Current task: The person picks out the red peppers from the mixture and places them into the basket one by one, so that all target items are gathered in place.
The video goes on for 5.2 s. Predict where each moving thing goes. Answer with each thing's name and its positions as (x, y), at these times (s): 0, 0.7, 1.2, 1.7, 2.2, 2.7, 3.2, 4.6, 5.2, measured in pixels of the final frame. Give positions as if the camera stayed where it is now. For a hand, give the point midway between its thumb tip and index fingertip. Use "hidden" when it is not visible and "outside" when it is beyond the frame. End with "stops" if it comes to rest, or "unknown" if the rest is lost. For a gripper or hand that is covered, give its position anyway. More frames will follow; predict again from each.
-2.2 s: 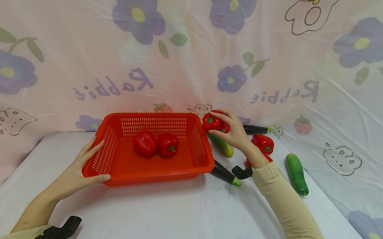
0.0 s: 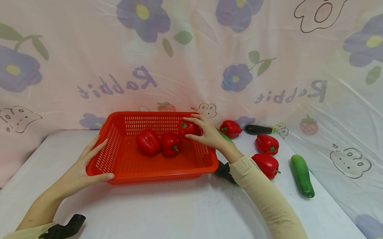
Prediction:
red bell pepper: (189, 129) (186, 138) stops
right hand: (186, 127) (194, 130) (200, 129) (208, 127) (215, 126) (221, 126) (222, 127) (228, 125) (228, 124)

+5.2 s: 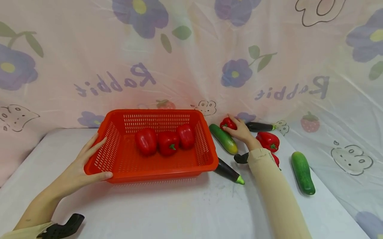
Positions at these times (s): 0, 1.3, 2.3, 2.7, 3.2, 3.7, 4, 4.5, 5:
red bell pepper: (230, 125) (230, 127) (234, 122) (231, 118) (232, 114) (226, 115) (222, 116) (215, 121) (207, 128)
right hand: (229, 121) (229, 125) (231, 121) (229, 118) (228, 114) (223, 117) (220, 118) (211, 126) (203, 135)

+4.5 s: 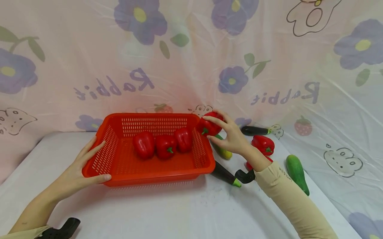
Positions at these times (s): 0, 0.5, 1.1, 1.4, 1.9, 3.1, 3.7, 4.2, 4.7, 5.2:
red bell pepper: (211, 123) (204, 130) (196, 141) (192, 146) (189, 151) (185, 157) stops
right hand: (208, 128) (200, 137) (193, 146) (190, 151) (188, 156) (191, 152) (200, 149) (213, 147) (223, 149) (233, 149)

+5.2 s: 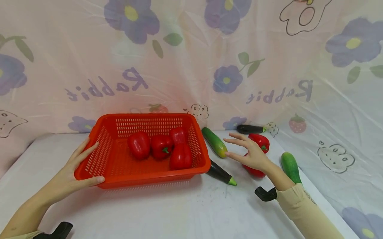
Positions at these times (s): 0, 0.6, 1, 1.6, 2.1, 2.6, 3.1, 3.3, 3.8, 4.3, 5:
red bell pepper: (255, 165) (255, 165) (255, 165) (254, 163) (255, 163) (255, 164) (250, 160) (246, 157) (242, 149) (234, 142) (221, 131)
right hand: (228, 148) (240, 151) (245, 156) (251, 161) (254, 164) (254, 165) (250, 162) (246, 159) (242, 152) (235, 145) (222, 134)

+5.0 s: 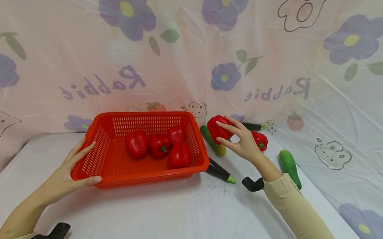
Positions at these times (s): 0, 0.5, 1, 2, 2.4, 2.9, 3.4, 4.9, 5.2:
red bell pepper: (220, 129) (213, 126) (202, 125) (179, 133) (171, 138) (161, 144) (155, 151) (153, 162) (153, 162)
right hand: (221, 133) (213, 129) (201, 129) (179, 137) (170, 142) (159, 148) (152, 155) (177, 148) (183, 145)

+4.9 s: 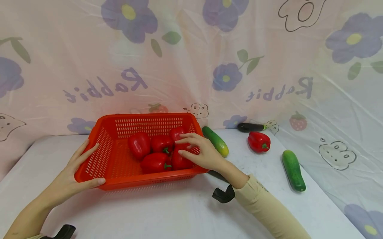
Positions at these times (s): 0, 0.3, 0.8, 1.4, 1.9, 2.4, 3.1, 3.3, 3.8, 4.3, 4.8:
right hand: (179, 149) (185, 146) (193, 144) (202, 144) (209, 144) (216, 143) (225, 143) (228, 143) (233, 143) (238, 143) (245, 142)

